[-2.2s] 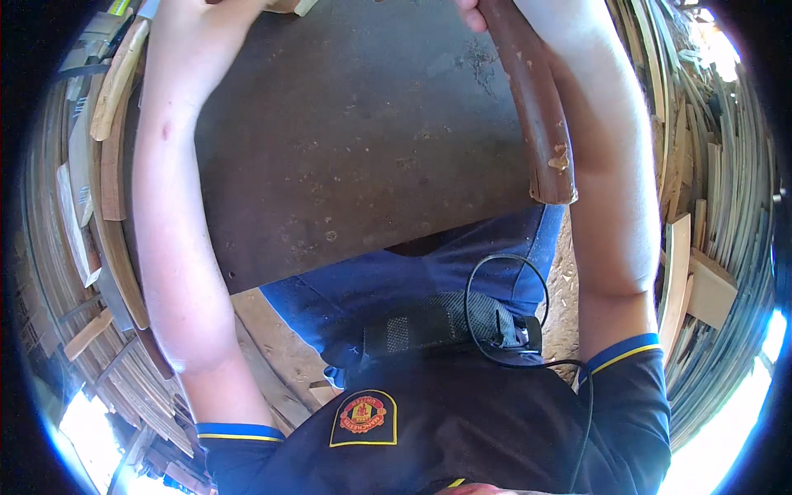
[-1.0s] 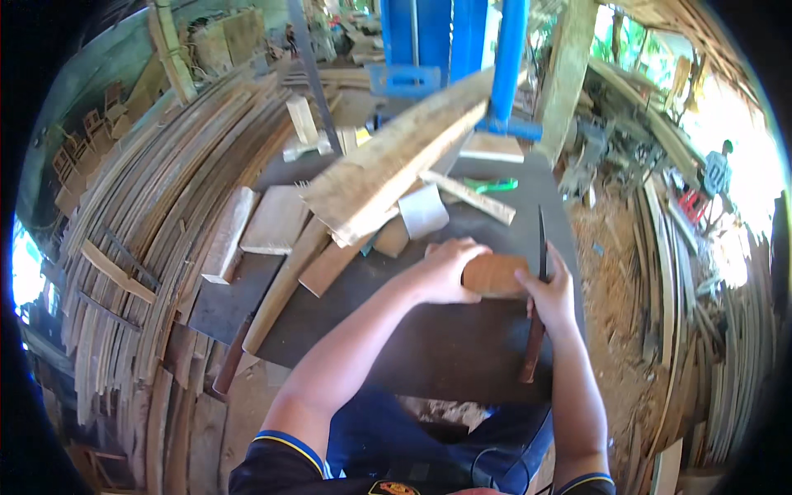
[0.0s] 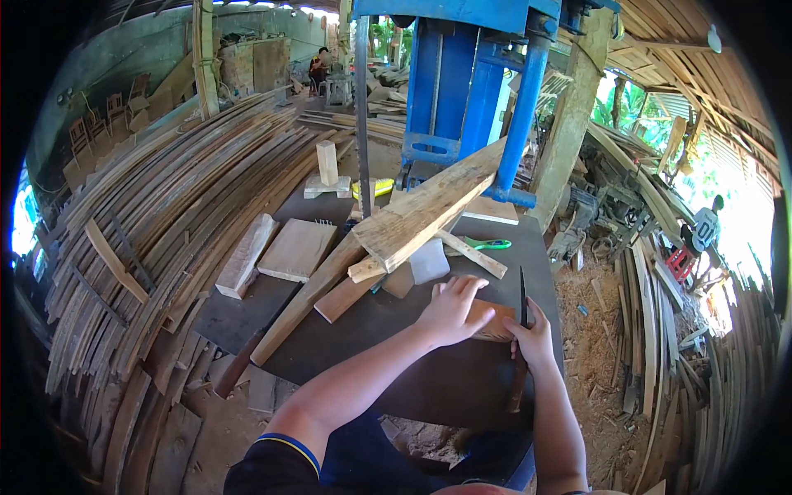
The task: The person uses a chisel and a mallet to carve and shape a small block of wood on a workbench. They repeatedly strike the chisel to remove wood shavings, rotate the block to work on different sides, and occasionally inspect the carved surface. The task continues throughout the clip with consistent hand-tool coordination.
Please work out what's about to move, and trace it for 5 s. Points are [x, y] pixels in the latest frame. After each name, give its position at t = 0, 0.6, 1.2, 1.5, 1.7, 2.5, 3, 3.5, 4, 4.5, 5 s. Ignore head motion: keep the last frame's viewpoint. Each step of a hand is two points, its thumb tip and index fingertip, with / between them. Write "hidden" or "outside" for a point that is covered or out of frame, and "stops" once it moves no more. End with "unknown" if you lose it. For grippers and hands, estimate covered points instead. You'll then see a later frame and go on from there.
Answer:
long metal blade tool with reddish-brown wooden handle: [522, 334] [520, 336] [507, 327] [512, 324] [501, 329] [503, 336] [517, 345] [533, 332] [532, 320] [522, 315] [520, 312]
small reddish-brown wooden block: [490, 321] [484, 320] [476, 316] [477, 313] [470, 313] [475, 297] stops
left hand: [487, 315]/[483, 286] [475, 290]/[460, 301] [467, 336]/[471, 288] [470, 337]/[465, 295] [474, 340]/[466, 296] [480, 318]/[459, 277] [485, 322]/[455, 277] [487, 323]/[456, 278] [485, 324]/[453, 276] [482, 326]/[451, 271] [483, 326]/[450, 264]
right hand: [504, 321]/[526, 299] [500, 322]/[523, 299] [491, 319]/[516, 299] [503, 315]/[521, 288] [495, 324]/[508, 293] [496, 340]/[501, 309] [510, 365]/[524, 329] [511, 353]/[523, 330] [513, 336]/[522, 331] [512, 322]/[523, 331] [506, 320]/[520, 330]

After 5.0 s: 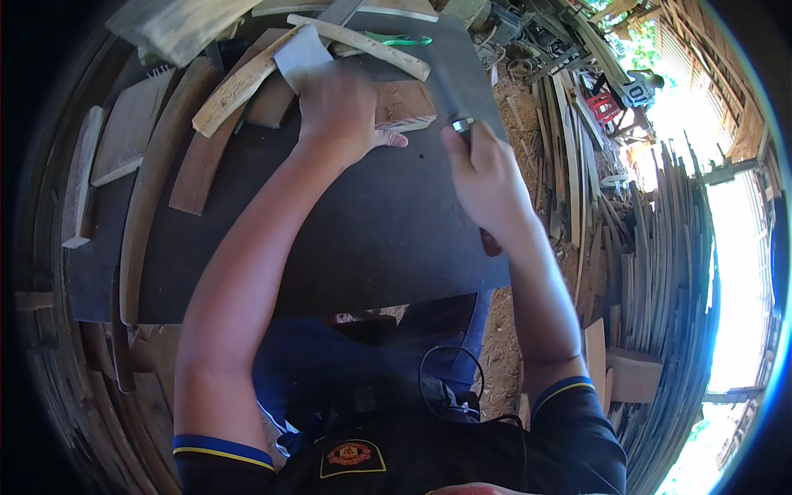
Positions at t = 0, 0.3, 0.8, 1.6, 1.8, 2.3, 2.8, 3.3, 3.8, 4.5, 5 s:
long metal blade tool with reddish-brown wooden handle: [462, 126] [456, 131] [467, 122] [440, 135] [456, 112] [407, 97] [407, 92] [436, 90] [429, 88] [431, 88] [424, 86]
small reddish-brown wooden block: [396, 105] [400, 105] [395, 104] [392, 105] [389, 104] [355, 105] [361, 99] [377, 83] [372, 72] [372, 71] [370, 90]
left hand: [405, 146]/[347, 70] [406, 148]/[351, 68] [401, 144]/[345, 63] [402, 147]/[345, 64] [393, 147]/[343, 67] [361, 133]/[342, 74] [362, 121]/[357, 76] [376, 95]/[362, 68] [372, 76]/[358, 63] [377, 83]/[353, 54] [379, 99]/[364, 69]
right hand: [443, 136]/[461, 150] [432, 149]/[456, 149] [441, 139]/[464, 147] [437, 138]/[456, 147] [437, 118]/[455, 130] [394, 105]/[402, 118] [393, 98]/[392, 111] [416, 83]/[405, 106] [405, 99]/[412, 108] [411, 97]/[415, 106] [412, 97]/[414, 105]

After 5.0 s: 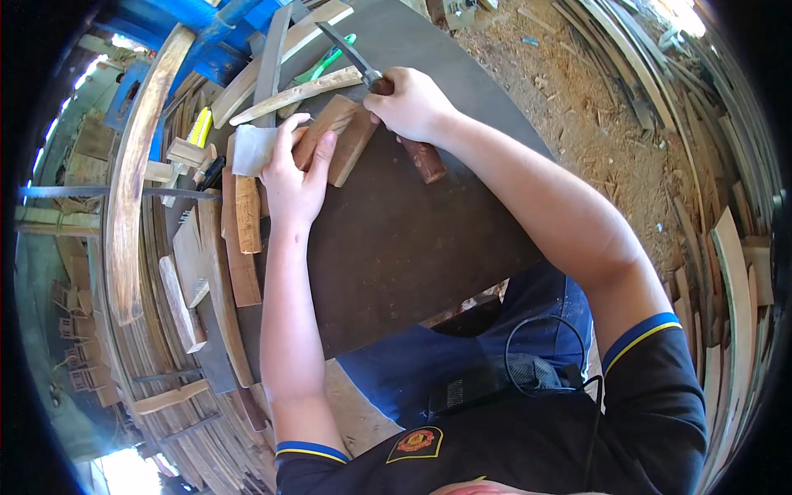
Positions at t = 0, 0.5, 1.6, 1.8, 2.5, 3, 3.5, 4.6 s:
long metal blade tool with reddish-brown wooden handle: [375, 82] [370, 81] [415, 137] [415, 136] [406, 129] [388, 82] [389, 83] [372, 95]
small reddish-brown wooden block: [323, 130] [319, 128] [317, 130] [321, 132] [336, 140] [352, 132] [366, 140] [355, 149]
left hand: [333, 134]/[307, 116] [315, 127]/[302, 118] [318, 125]/[304, 110] [326, 126]/[307, 107] [356, 154]/[319, 118] [367, 152]/[332, 117] [373, 173]/[339, 115] [363, 179]/[333, 122]
right hand: [371, 101]/[384, 101] [364, 104]/[384, 103] [368, 79]/[379, 83] [364, 76]/[373, 76] [356, 104]/[388, 105] [367, 106]/[397, 103] [368, 113]/[398, 102] [362, 124]/[383, 107]

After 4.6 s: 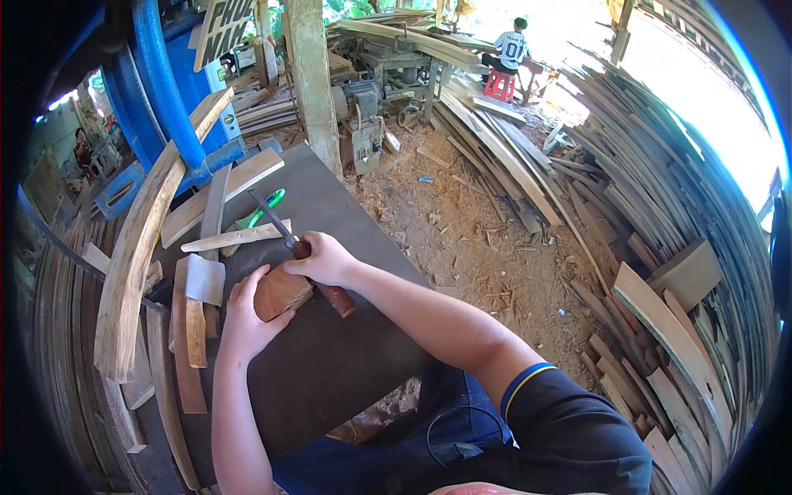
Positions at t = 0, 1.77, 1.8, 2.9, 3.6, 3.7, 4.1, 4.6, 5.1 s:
long metal blade tool with reddish-brown wooden handle: [295, 245] [307, 236] [306, 238] [297, 238] [300, 238] [308, 236] [307, 234] stops
small reddish-brown wooden block: [281, 291] [292, 279] [290, 281] [269, 279] [272, 278] [276, 278] [274, 278] [273, 277] [268, 264]
left hand: [288, 316]/[265, 266] [301, 305]/[266, 257] [301, 306]/[266, 259] [279, 302]/[243, 250] [280, 303]/[249, 258] [279, 311]/[247, 262] [271, 315]/[244, 270] [271, 312]/[243, 272] [254, 283]/[243, 270]
right hand: [287, 270]/[302, 256] [298, 257]/[310, 251] [299, 258]/[309, 251] [285, 257]/[301, 250] [285, 262]/[302, 249] [285, 263]/[305, 250] [290, 258]/[309, 251] [290, 252]/[305, 249] [287, 233]/[304, 242]

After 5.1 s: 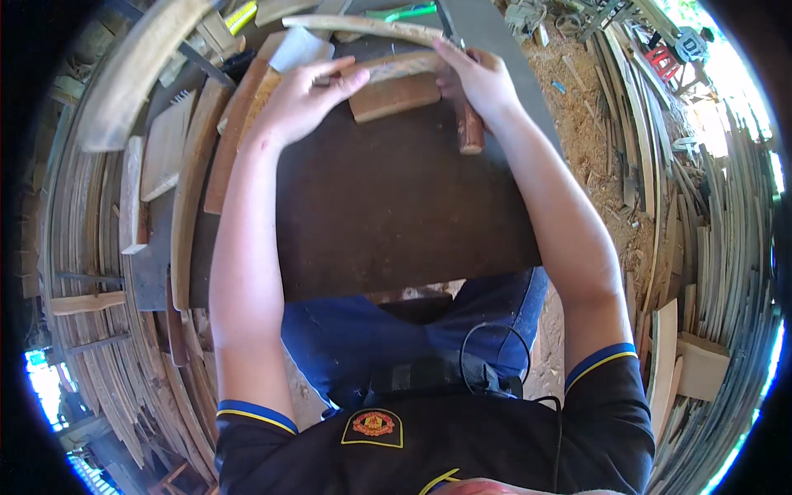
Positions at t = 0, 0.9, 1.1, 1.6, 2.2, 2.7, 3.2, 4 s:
long metal blade tool with reddish-brown wooden handle: [458, 52] [480, 117] [478, 118] [489, 122] [481, 122] [450, 65] [444, 60] [422, 63]
small reddish-brown wooden block: [391, 67] hidden hidden hidden hidden [386, 79] [392, 87] [378, 90]
left hand: [369, 77]/[352, 65] [370, 64]/[359, 55] [359, 66]/[351, 56] [382, 71]/[365, 54] [369, 90]/[357, 51] [379, 113]/[363, 52] [388, 121]/[367, 67] [373, 122]/[355, 77]
right hand: [434, 43]/[442, 64] [436, 39]/[438, 52] [435, 43]/[436, 55] [442, 41]/[440, 53] [431, 53]/[433, 62] [430, 68]/[437, 77] [423, 78]/[435, 77] [402, 78]/[423, 79]

